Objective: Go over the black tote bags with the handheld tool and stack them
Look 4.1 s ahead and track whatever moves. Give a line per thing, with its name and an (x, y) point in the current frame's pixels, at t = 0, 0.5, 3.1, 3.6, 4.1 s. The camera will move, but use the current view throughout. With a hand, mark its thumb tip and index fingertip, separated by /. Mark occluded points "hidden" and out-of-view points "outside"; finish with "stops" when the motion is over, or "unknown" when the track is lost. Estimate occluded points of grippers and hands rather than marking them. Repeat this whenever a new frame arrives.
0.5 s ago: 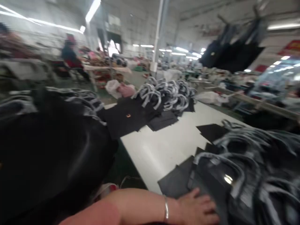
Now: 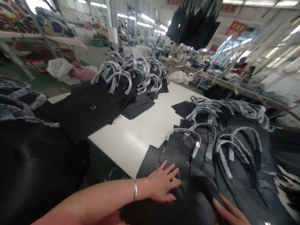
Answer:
black tote bag with wrapped handle: (173, 197) (177, 195) outside outside outside
left hand: (177, 201)/(182, 182) (186, 179)/(185, 175) unknown

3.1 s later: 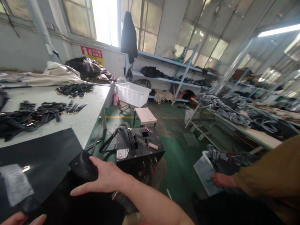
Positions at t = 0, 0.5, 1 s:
black handheld tool: (88, 167) (109, 157) (112, 169)
black tote bag with wrapped handle: (70, 206) (92, 214) (87, 223)
right hand: (73, 200)/(90, 158) (103, 171)/(109, 152) (116, 175)/(114, 163)

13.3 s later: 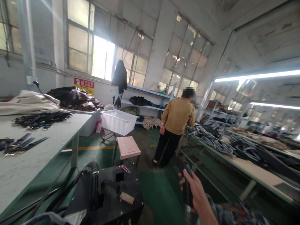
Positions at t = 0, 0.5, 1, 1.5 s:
black handheld tool: (187, 187) (139, 213) outside outside

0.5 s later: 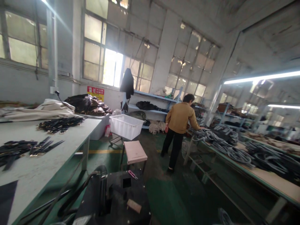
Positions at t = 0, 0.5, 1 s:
black handheld tool: (148, 223) outside outside

